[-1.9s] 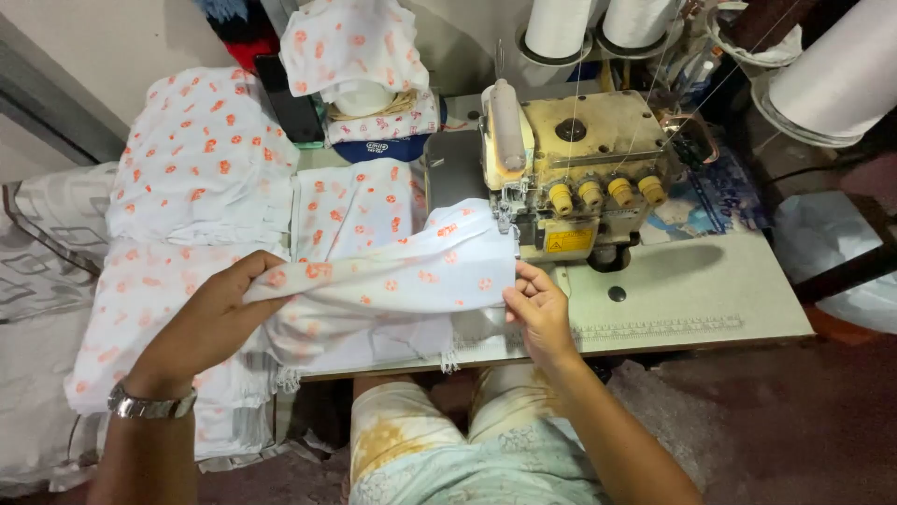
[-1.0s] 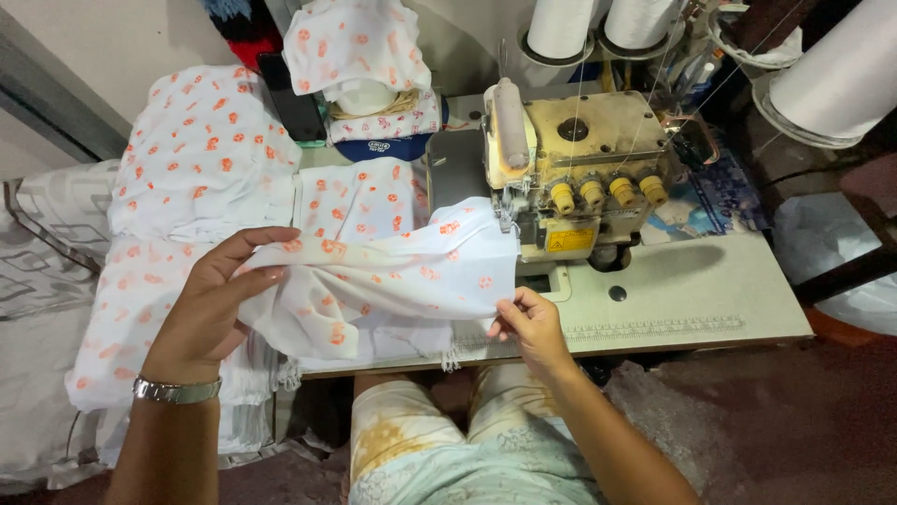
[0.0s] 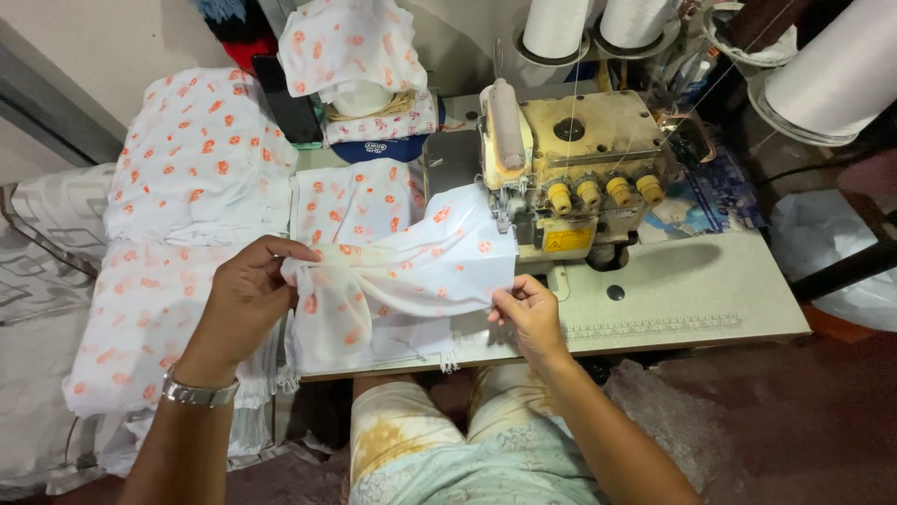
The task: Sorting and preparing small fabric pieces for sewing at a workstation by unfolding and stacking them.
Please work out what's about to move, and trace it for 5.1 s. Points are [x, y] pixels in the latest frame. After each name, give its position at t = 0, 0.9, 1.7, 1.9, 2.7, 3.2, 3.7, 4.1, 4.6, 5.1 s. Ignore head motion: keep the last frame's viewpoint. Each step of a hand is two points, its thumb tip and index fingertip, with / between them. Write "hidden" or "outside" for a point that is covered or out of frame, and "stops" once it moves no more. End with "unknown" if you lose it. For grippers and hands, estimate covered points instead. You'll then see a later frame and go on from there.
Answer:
white fabric piece with orange print: [395, 274] [412, 269] [412, 273] [412, 270] [416, 263] [415, 269] [415, 269] [412, 265] stops
left hand: [305, 289]/[315, 253] [333, 230]/[335, 223] [350, 237]/[342, 225] [342, 233]/[341, 223] [351, 249]/[346, 218] [358, 275]/[345, 250] [359, 275]/[345, 254] [350, 264]/[333, 248] [351, 265]/[337, 254] [335, 258]/[322, 247]
right hand: [496, 292]/[499, 291] [499, 287]/[499, 289] [503, 284]/[502, 288] [503, 284]/[503, 287] [501, 288]/[504, 293] [507, 284]/[506, 287] [507, 282]/[530, 243] [509, 289]/[533, 250] [504, 278]/[510, 241] [505, 297]/[502, 298]

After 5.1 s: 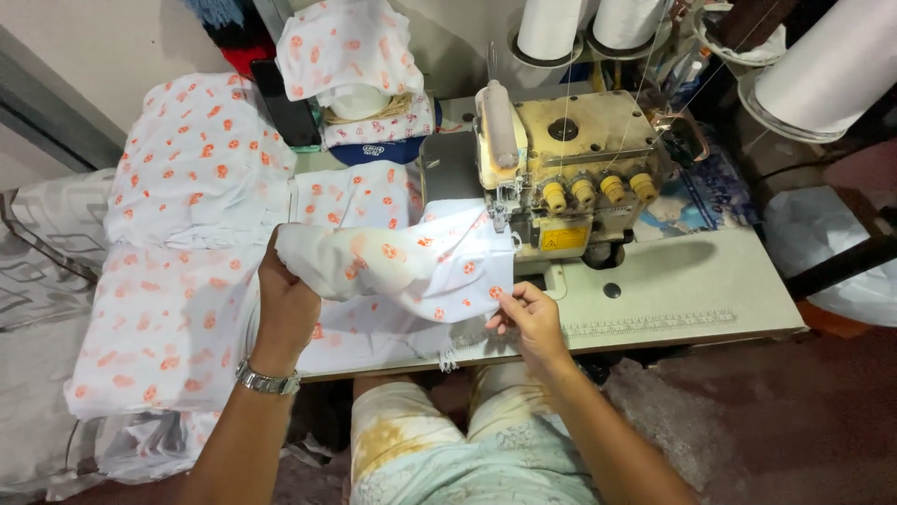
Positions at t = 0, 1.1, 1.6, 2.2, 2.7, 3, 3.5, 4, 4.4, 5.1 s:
white fabric piece with orange print: [404, 261] [413, 254] [418, 252] [417, 259] [416, 266] [419, 268] [426, 268] [436, 261] stops
left hand: [330, 259]/[317, 249] [328, 235]/[328, 225] [338, 225]/[338, 225] [333, 238]/[339, 229] [324, 250]/[323, 229] [333, 257]/[334, 238] [351, 268]/[353, 259] [365, 273]/[368, 272] [370, 271]/[377, 271] [371, 285]/[375, 276]

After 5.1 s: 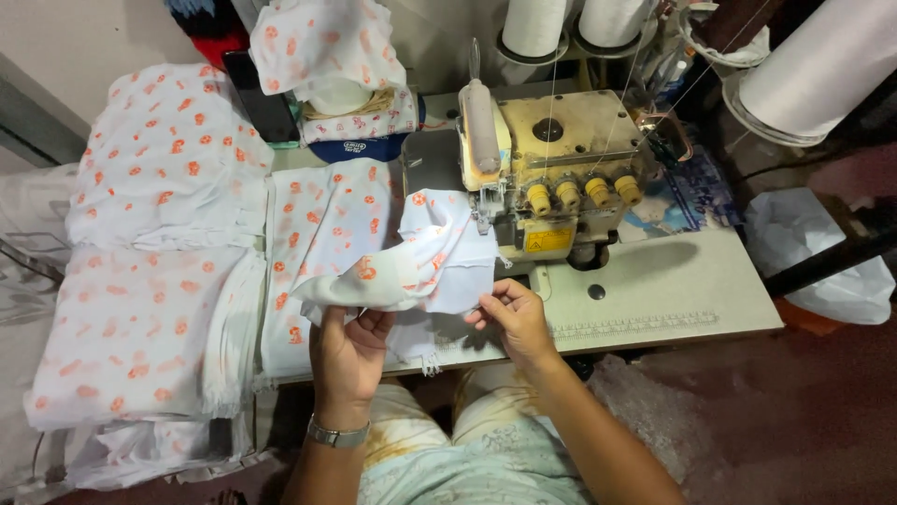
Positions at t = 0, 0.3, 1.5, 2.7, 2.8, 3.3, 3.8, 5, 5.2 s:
white fabric piece with orange print: [416, 264] [417, 265] [413, 265] [393, 249] [392, 249] [381, 259] [390, 303] [495, 329] [500, 347]
left hand: [345, 295]/[349, 286] [349, 298]/[351, 283] [356, 308]/[354, 282] [357, 306]/[331, 276] [357, 307]/[332, 278] [349, 324]/[327, 303] [345, 403]/[354, 360] [511, 422]/[512, 375] [489, 335]/[468, 276]
right hand: [481, 296]/[481, 295] [485, 295]/[484, 293] [481, 292]/[489, 289] [442, 287]/[441, 240] [440, 283]/[440, 237] [424, 281]/[426, 235] [423, 309]/[425, 261] [514, 247]/[511, 236] [514, 282]/[519, 256]

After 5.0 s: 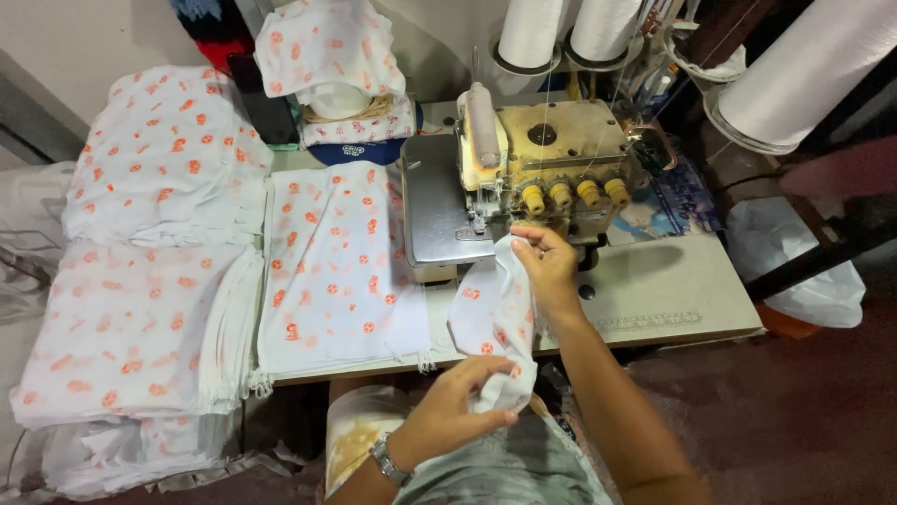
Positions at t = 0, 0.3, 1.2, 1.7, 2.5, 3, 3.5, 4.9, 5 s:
white fabric piece with orange print: [496, 320] [501, 332] [438, 372] [401, 364] [374, 385] [270, 396] outside [173, 155] [173, 155]
left hand: [513, 406]/[513, 362] [493, 321]/[473, 266] [382, 355]/[385, 369] [265, 363]/[229, 381] outside outside outside [327, 370]/[330, 361] [339, 375]/[340, 366]
right hand: [514, 243]/[512, 232] [515, 274]/[520, 250] [490, 434]/[498, 416] [480, 305]/[484, 300] [467, 334]/[468, 333] [136, 287]/[73, 262] unknown

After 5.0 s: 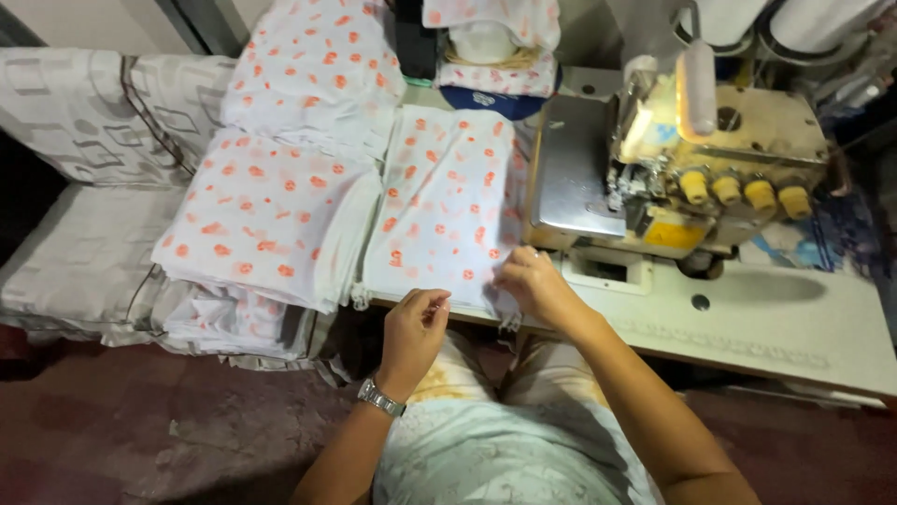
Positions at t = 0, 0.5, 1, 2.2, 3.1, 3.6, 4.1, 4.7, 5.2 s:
white fabric piece with orange print: [448, 199] [448, 201] [451, 199] [605, 247] [546, 231] [564, 247] [568, 224] [565, 219] [553, 218]
left hand: [446, 306]/[448, 298] [476, 333]/[484, 323] [456, 274]/[453, 283] [431, 193]/[429, 197] [583, 180]/[587, 164] [589, 187]/[605, 177] [627, 235]/[619, 192] [624, 222]/[619, 171] [527, 211]/[531, 205]
right hand: [498, 285]/[500, 287] [489, 267]/[490, 271] [497, 264]/[496, 264] [865, 85]/[864, 90] [603, 253]/[615, 225] [623, 243]/[659, 202] [630, 246]/[668, 208] [617, 240]/[666, 205] [608, 250]/[640, 241]

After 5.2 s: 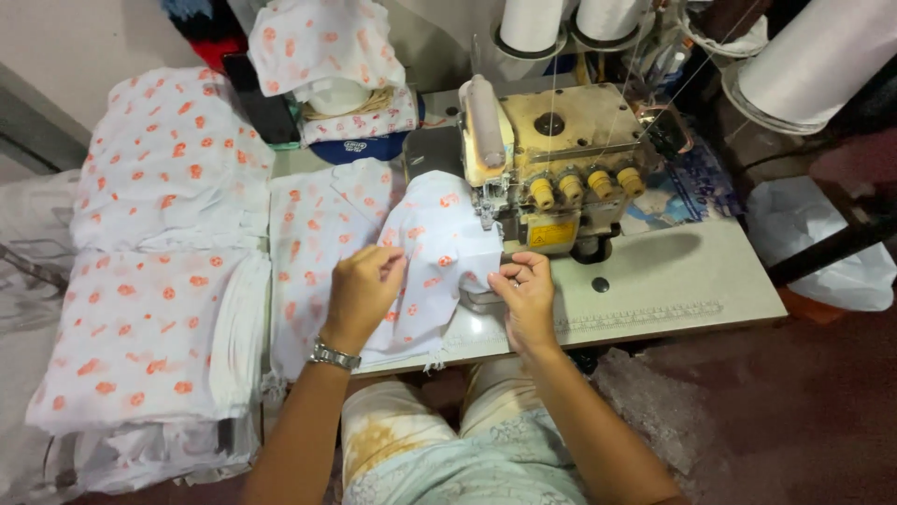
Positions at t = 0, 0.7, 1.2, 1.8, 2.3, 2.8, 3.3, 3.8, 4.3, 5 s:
white fabric piece with orange print: [428, 260] [419, 260] [405, 267] [386, 266] [391, 268] [400, 268] [407, 275] [413, 271] stops
left hand: [401, 260]/[402, 253] [349, 245]/[361, 236] [288, 309]/[287, 303] [268, 238]/[279, 200] [284, 288]/[300, 226] [304, 248]/[307, 238] [331, 247]/[335, 253] [336, 241]/[340, 255] [347, 233]/[357, 247] [333, 230]/[345, 238]
right hand: [490, 273]/[517, 256] [489, 275]/[489, 280] [485, 282]/[490, 280] [479, 305]/[483, 308] [481, 313]/[482, 312] [488, 303]/[486, 304] [486, 292]/[485, 294] [483, 287]/[483, 291] [482, 284]/[484, 287] [486, 281]/[488, 283]

